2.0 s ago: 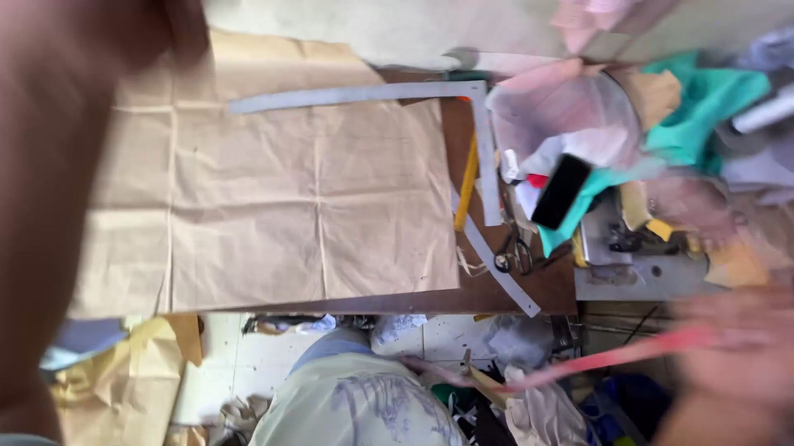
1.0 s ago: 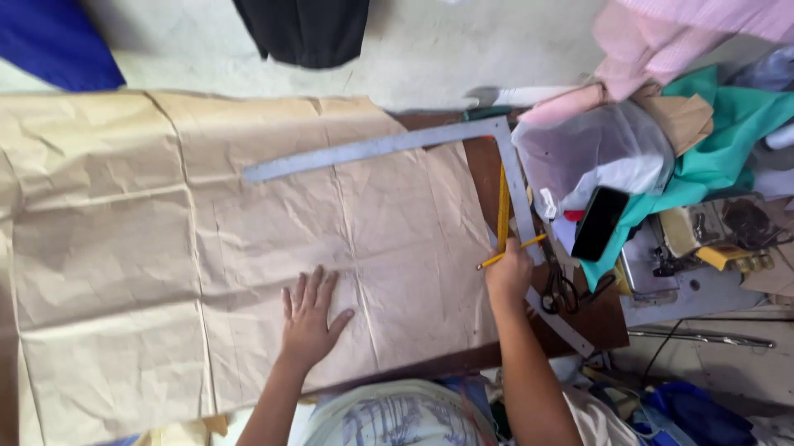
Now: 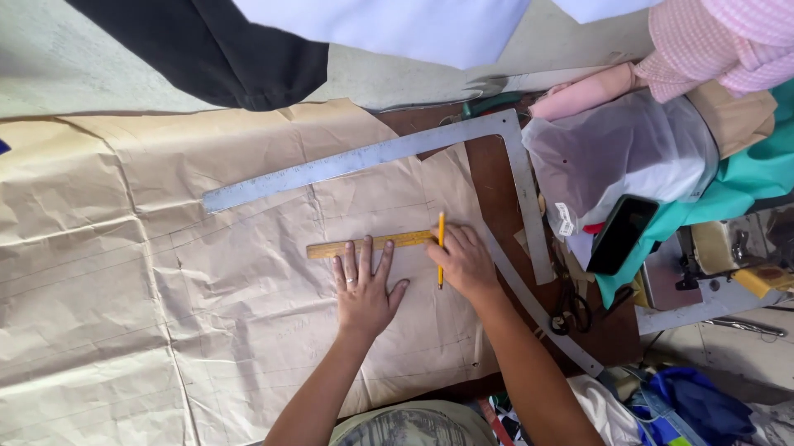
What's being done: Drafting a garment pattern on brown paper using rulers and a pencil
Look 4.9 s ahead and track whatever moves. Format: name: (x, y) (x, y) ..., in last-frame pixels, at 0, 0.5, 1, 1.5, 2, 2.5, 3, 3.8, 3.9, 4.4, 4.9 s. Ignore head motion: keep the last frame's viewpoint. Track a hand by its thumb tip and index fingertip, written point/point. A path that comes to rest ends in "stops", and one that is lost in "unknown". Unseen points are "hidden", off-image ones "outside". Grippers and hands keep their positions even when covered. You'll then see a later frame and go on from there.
yellow wooden ruler: (377, 244) (387, 231) (387, 230) (386, 228) (385, 230) (385, 230) (381, 232) (388, 232) (388, 232) (384, 233) (396, 316)
yellow pencil: (440, 250) (521, 253) (477, 245) (475, 246) (476, 248) (476, 248) (457, 270) (347, 220) (349, 220) (506, 210) (487, 353)
curved metal ruler: (521, 295) (537, 309) (524, 294) stops
left hand: (410, 285)/(394, 245) (409, 277)/(395, 236) (408, 276)/(394, 233) (408, 276)/(395, 232) (407, 278)/(393, 232) (407, 279)/(392, 232) (406, 281)/(390, 234) (402, 289)/(389, 246) (403, 288)/(388, 245) (405, 282)/(392, 236) (411, 329)/(377, 294)
right hand: (430, 249)/(429, 243) (503, 244)/(505, 236) (460, 235)/(462, 227) (462, 235)/(463, 226) (461, 237)/(462, 228) (462, 237)/(462, 228) (448, 235)/(445, 219) (332, 230)/(331, 226) (337, 226)/(336, 222) (484, 215)/(484, 212) (478, 345)/(471, 331)

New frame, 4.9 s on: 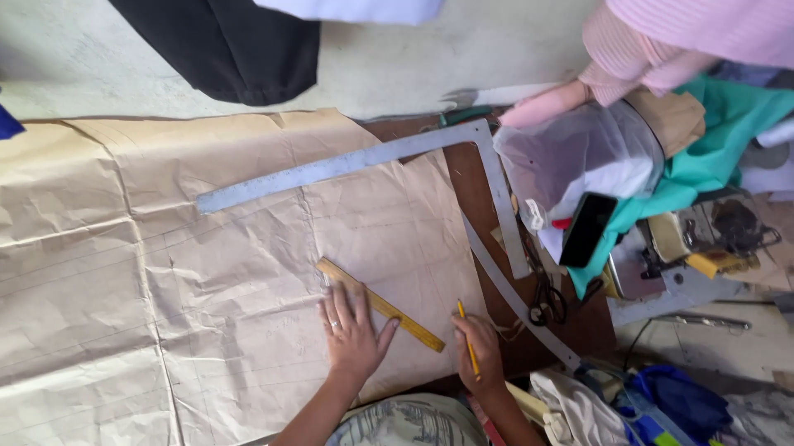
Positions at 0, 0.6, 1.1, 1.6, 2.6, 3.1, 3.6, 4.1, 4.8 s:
yellow wooden ruler: (381, 305) (443, 292) stops
yellow pencil: (469, 338) (503, 376) (506, 395) (490, 395) (488, 386) (487, 305) (465, 247) (462, 255) (479, 409)
left hand: (397, 320)/(363, 287) (448, 325)/(444, 258) stops
right hand: (460, 331)/(453, 319) (495, 368)/(498, 351) (500, 386)/(495, 367) (473, 374)/(472, 368) (474, 367)/(470, 361) (479, 294)/(476, 286) (461, 246)/(460, 237) (456, 252)/(455, 245) (472, 409)/(472, 394)

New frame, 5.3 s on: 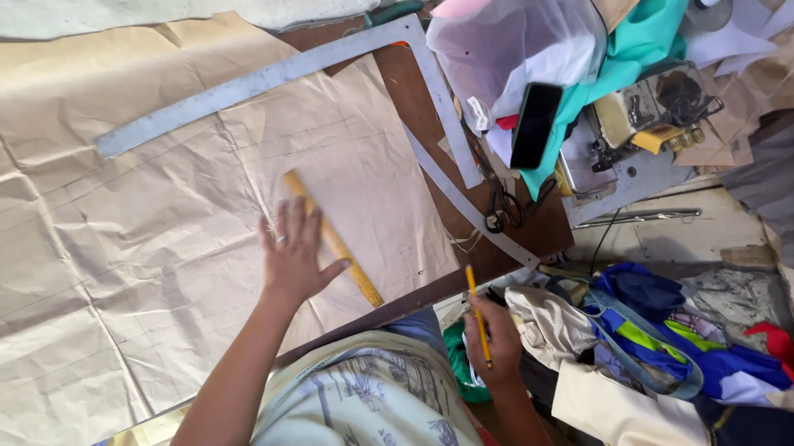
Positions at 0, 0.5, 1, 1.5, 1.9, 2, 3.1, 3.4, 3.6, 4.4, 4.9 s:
yellow wooden ruler: (333, 239) (332, 282) (292, 243) (229, 202) (218, 181) (222, 179) (223, 175) (227, 178) (226, 179) (119, 196) (128, 168)
yellow pencil: (479, 316) (386, 296) (343, 258) (235, 137) (259, 168) (264, 186) (255, 194) (207, 131) (202, 110) (228, 101) (233, 101)
left hand: (350, 262)/(316, 209) (319, 304)/(293, 268) (286, 239)/(234, 213) (230, 186)/(190, 132) (236, 199)/(185, 128) (239, 196)/(189, 126) (240, 186)/(188, 122) (239, 189)/(191, 121) (242, 188)/(191, 122) (190, 195)/(150, 171) (203, 172)/(166, 140)
right hand: (467, 318)/(469, 303) (374, 312)/(372, 296) (339, 275)/(330, 253) (222, 155)/(219, 135) (254, 173)/(242, 155) (258, 184)/(244, 170) (248, 192)/(237, 182) (200, 132)/(193, 120) (192, 112)/(187, 112) (210, 100)/(204, 97) (216, 101)/(210, 97)

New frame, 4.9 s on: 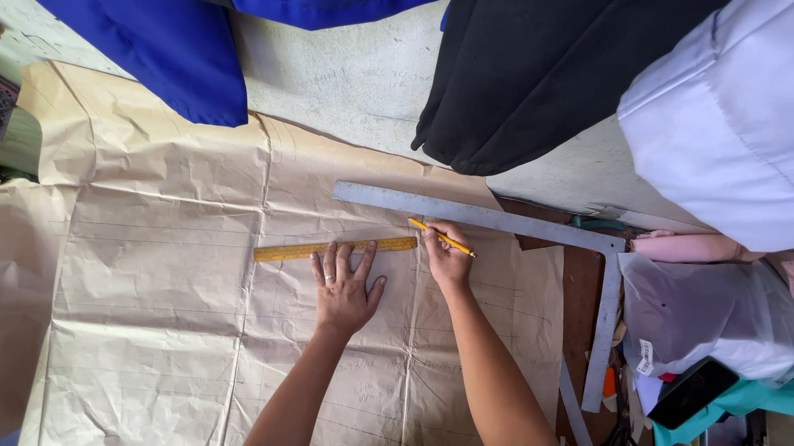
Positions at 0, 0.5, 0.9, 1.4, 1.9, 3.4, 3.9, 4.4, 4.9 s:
yellow wooden ruler: (335, 249) (342, 238) (339, 237) (339, 239) (386, 291) (383, 305) (380, 317) stops
yellow pencil: (442, 237) (435, 227) (422, 224) (416, 216) (457, 272) (513, 275) (454, 271) stops
left hand: (385, 278)/(375, 243) (398, 265)/(383, 228) (399, 265)/(384, 227) (395, 269)/(384, 234) (398, 302)/(363, 278) (394, 315)/(383, 250) (396, 313)/(371, 264) stops
right hand: (428, 230)/(426, 225) (425, 223)/(422, 220) (410, 221)/(407, 221) (406, 219)/(409, 223) (450, 268)/(447, 254) (506, 271)/(492, 253) (436, 269)/(432, 266) stops

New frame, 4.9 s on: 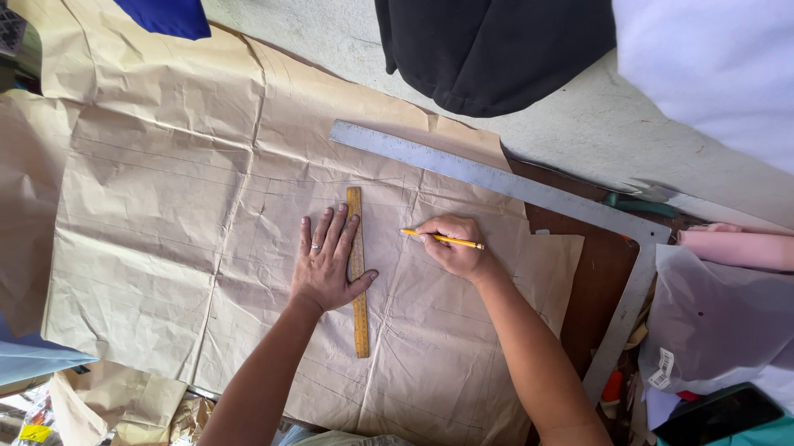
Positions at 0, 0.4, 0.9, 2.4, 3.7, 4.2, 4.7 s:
yellow wooden ruler: (357, 273) (358, 271) (357, 269) (358, 274) (314, 234) (314, 226) (316, 224)
yellow pencil: (443, 239) (445, 239) (449, 240) (411, 307) hidden hidden hidden
left hand: (378, 273)/(356, 215) (378, 273)/(357, 215) (378, 273)/(356, 214) (376, 277)/(356, 218) (314, 221)/(321, 177) (319, 220)/(322, 173) (316, 216)/(320, 168)
right hand: (423, 234)/(419, 233) (424, 236)/(422, 240) (427, 241)/(426, 247) (414, 283)/(419, 279) outside (307, 186)/(324, 164) outside

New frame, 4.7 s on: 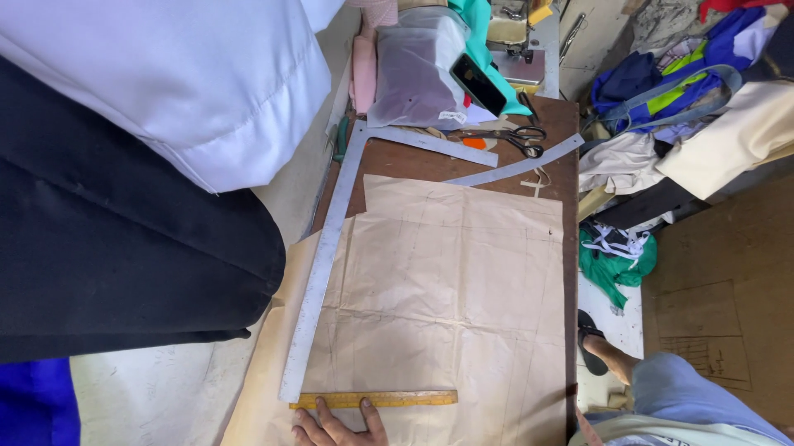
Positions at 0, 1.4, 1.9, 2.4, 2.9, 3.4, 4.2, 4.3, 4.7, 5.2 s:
yellow wooden ruler: (373, 399) (440, 282) (460, 232) (424, 240) (424, 258) (427, 256) (425, 258) (424, 258) (474, 267) (507, 276)
yellow pencil: hidden (512, 159) (536, 157) (537, 217) (558, 182) (530, 214) (474, 227) (474, 229) (535, 149) (587, 219)
curved metal ruler: (509, 171) (473, 166) (489, 146) (481, 152) stops
left hand: (365, 400)/(319, 403) (438, 334)/(427, 322) (445, 268)/(440, 259) (459, 262)/(448, 263) (423, 262)/(418, 255) (425, 264)/(418, 250) (429, 265)/(418, 255) (429, 265)/(418, 255) (476, 271)/(468, 267) (507, 282)/(499, 276)
right hand: outside/(657, 423) (501, 167)/(499, 157) (520, 171)/(506, 158) (524, 224)/(511, 230) (544, 184)/(528, 184) (508, 219)/(501, 221) (451, 235)/(449, 235) (452, 236)/(448, 237) (505, 163)/(498, 159) (561, 228)/(552, 223)

